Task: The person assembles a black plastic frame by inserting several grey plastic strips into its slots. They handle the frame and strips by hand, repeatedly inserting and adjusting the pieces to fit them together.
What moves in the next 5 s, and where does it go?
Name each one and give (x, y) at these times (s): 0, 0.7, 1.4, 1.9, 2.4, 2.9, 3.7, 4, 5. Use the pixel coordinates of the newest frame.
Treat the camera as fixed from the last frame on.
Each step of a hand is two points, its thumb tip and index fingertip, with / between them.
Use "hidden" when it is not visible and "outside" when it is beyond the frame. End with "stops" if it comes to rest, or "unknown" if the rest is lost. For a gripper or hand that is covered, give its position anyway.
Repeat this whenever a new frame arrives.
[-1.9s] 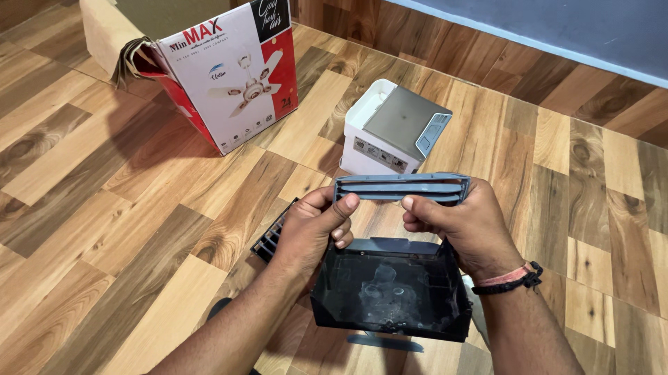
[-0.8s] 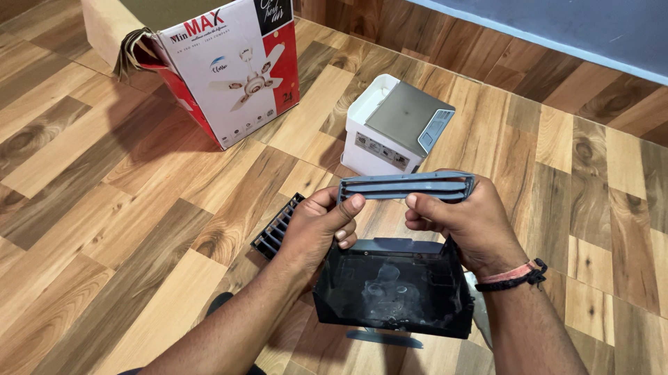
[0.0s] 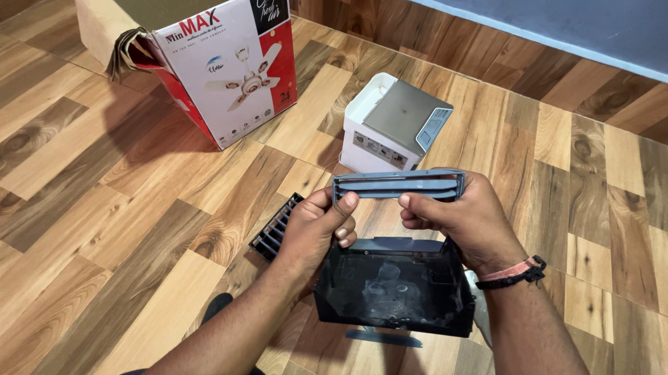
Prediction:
black plastic frame with grey louvered front: (395, 257) (399, 246) (387, 240) (388, 239) (387, 239) (384, 240) (357, 233) stops
left hand: (352, 193)/(356, 199) (348, 189)/(351, 192) (341, 174)/(345, 179) (345, 175)/(347, 178) (344, 175)/(346, 181) (339, 171)/(343, 183) (320, 172)/(328, 181) (320, 173)/(326, 179) (324, 177)/(330, 179)
right hand: (407, 198)/(409, 191) (421, 189)/(414, 182) (419, 173)/(406, 164) (420, 177)/(408, 168) (420, 173)/(406, 166) (422, 172)/(406, 164) (406, 172)/(396, 147) stops

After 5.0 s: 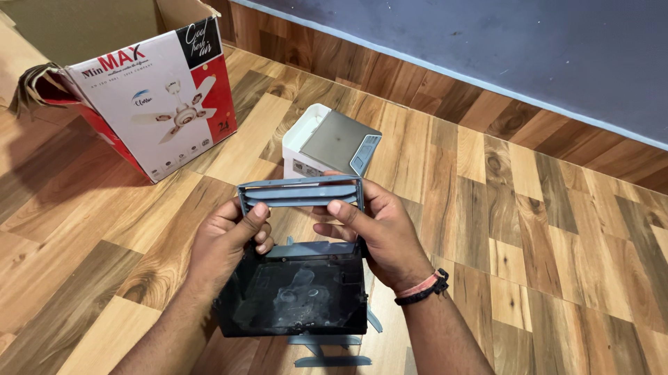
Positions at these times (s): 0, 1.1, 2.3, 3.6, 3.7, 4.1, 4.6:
black plastic frame with grey louvered front: (296, 260) (302, 253) (272, 256) (262, 234) (268, 233) (278, 239) (279, 243)
left hand: (260, 205)/(267, 206) (256, 204)/(263, 204) (219, 213)/(237, 208) (214, 202)/(216, 195) (217, 203)/(219, 196) (229, 203)/(234, 196) (231, 204)/(237, 195)
right hand: (333, 200)/(324, 177) (343, 193)/(336, 170) (339, 197)/(321, 182) (311, 295)/(298, 266) (300, 303)/(287, 273) (292, 303)/(295, 279) (326, 285)/(324, 272)

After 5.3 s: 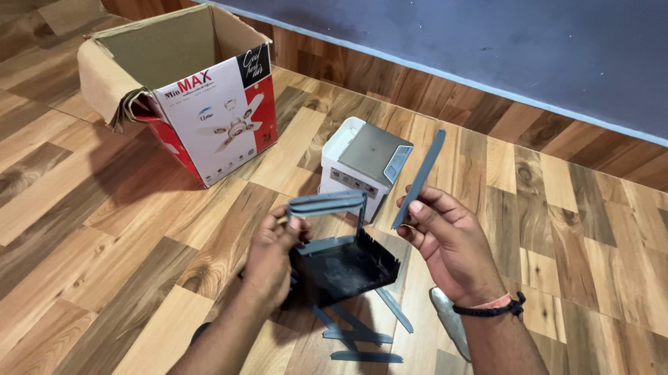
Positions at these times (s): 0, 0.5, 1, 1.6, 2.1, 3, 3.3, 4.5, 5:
black plastic frame with grey louvered front: (339, 253) (358, 281) (355, 289) stops
grey plastic strip: (419, 180) (415, 176) (371, 196) (345, 212) (387, 215) (369, 239) (391, 217) (364, 212) (384, 214)
left hand: (297, 220)/(299, 208) (329, 275)/(330, 255) (323, 221)/(325, 202) (320, 222)/(322, 205) (344, 250)/(350, 249) (340, 241)/(349, 230) (345, 251)/(348, 245) (315, 221)/(316, 213) (345, 252)/(342, 242)
right hand: (420, 205)/(411, 192) (418, 202)/(407, 190) (385, 220)/(377, 201) (385, 218)/(378, 205) (418, 204)/(419, 187) (384, 246)/(387, 233) (419, 203)/(433, 178) (388, 213)/(385, 208) (386, 213)/(382, 207)

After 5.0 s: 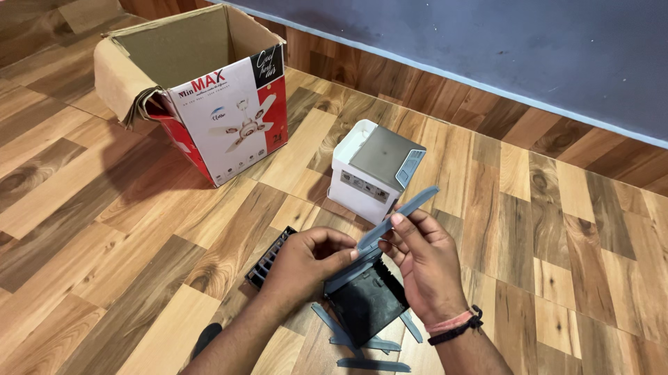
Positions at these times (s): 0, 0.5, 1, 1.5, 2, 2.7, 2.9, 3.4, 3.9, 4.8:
black plastic frame with grey louvered front: (365, 295) (365, 294) (367, 278) (354, 261) (366, 256) (366, 253) (367, 249) (367, 254) (362, 269) (354, 280)
grey plastic strip: (397, 219) (399, 217) (408, 214) (399, 221) (412, 209) (419, 205) (433, 201) (445, 194) (425, 220) (423, 209)
left hand: (356, 256)/(353, 246) (333, 287)/(330, 271) (317, 240)/(318, 228) (297, 208)/(307, 204) (302, 207)/(321, 195) (307, 208)/(324, 198) (309, 208)/(323, 196) (304, 208)/(325, 201) (303, 210)/(318, 216) (309, 215)/(323, 220)
right hand: (399, 218)/(395, 212) (399, 218)/(394, 211) (408, 215)/(402, 207) (400, 223)/(393, 223) (413, 213)/(403, 210) (420, 209)/(409, 207) (434, 204)/(424, 198) (453, 201)/(447, 181) (422, 225)/(421, 208) (452, 201)/(422, 205)

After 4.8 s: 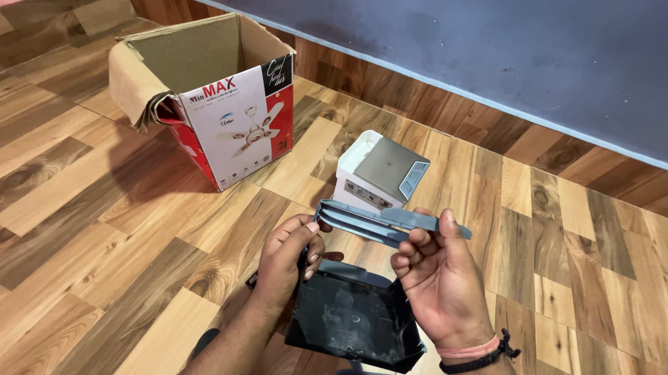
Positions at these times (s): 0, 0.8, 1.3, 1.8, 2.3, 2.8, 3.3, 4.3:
black plastic frame with grey louvered front: (355, 292) (357, 286) (357, 286) (359, 286) (355, 285) (347, 284) (362, 282) (369, 255)
grey plastic strip: (425, 223) (427, 234) (433, 238) (408, 233) (403, 245) (424, 228) (438, 220) (412, 237)
left hand: (312, 225)/(326, 231) (307, 223)/(323, 230) (307, 224)/(323, 232) (309, 224)/(323, 231) (303, 224)/(319, 230) (295, 223)/(314, 227) (301, 232)/(315, 228) (329, 235)/(333, 224)
right hand: (454, 216)/(424, 220) (426, 238)/(418, 222) (417, 238)/(412, 224) (413, 243)/(405, 204) (418, 241)/(408, 210) (435, 231)/(437, 201) (448, 226)/(443, 200) (414, 231)/(405, 208)

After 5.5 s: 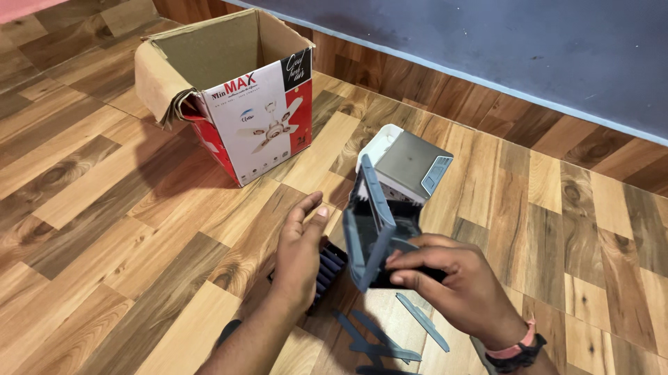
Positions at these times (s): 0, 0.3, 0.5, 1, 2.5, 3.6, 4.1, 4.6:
black plastic frame with grey louvered front: (384, 229) (373, 255) (372, 268) (362, 244) (368, 274) (344, 283) (348, 290) (354, 294)
grey plastic strip: (404, 246) (407, 260) (428, 231) (435, 215) (466, 214) (462, 222) stops
left hand: (321, 208)/(325, 196) (332, 215)/(349, 214) (331, 219)/(345, 220) (320, 220)/(331, 217) (333, 219)/(353, 219) (345, 228)/(362, 229) (348, 228)/(362, 230) (353, 230)/(366, 233)
right hand: (396, 279)/(390, 269) (406, 296)/(397, 289) (414, 252)/(406, 244) (427, 233)/(438, 201) (483, 218)/(463, 202) (465, 222)/(437, 207) (462, 229)/(446, 209) (443, 231)/(427, 223)

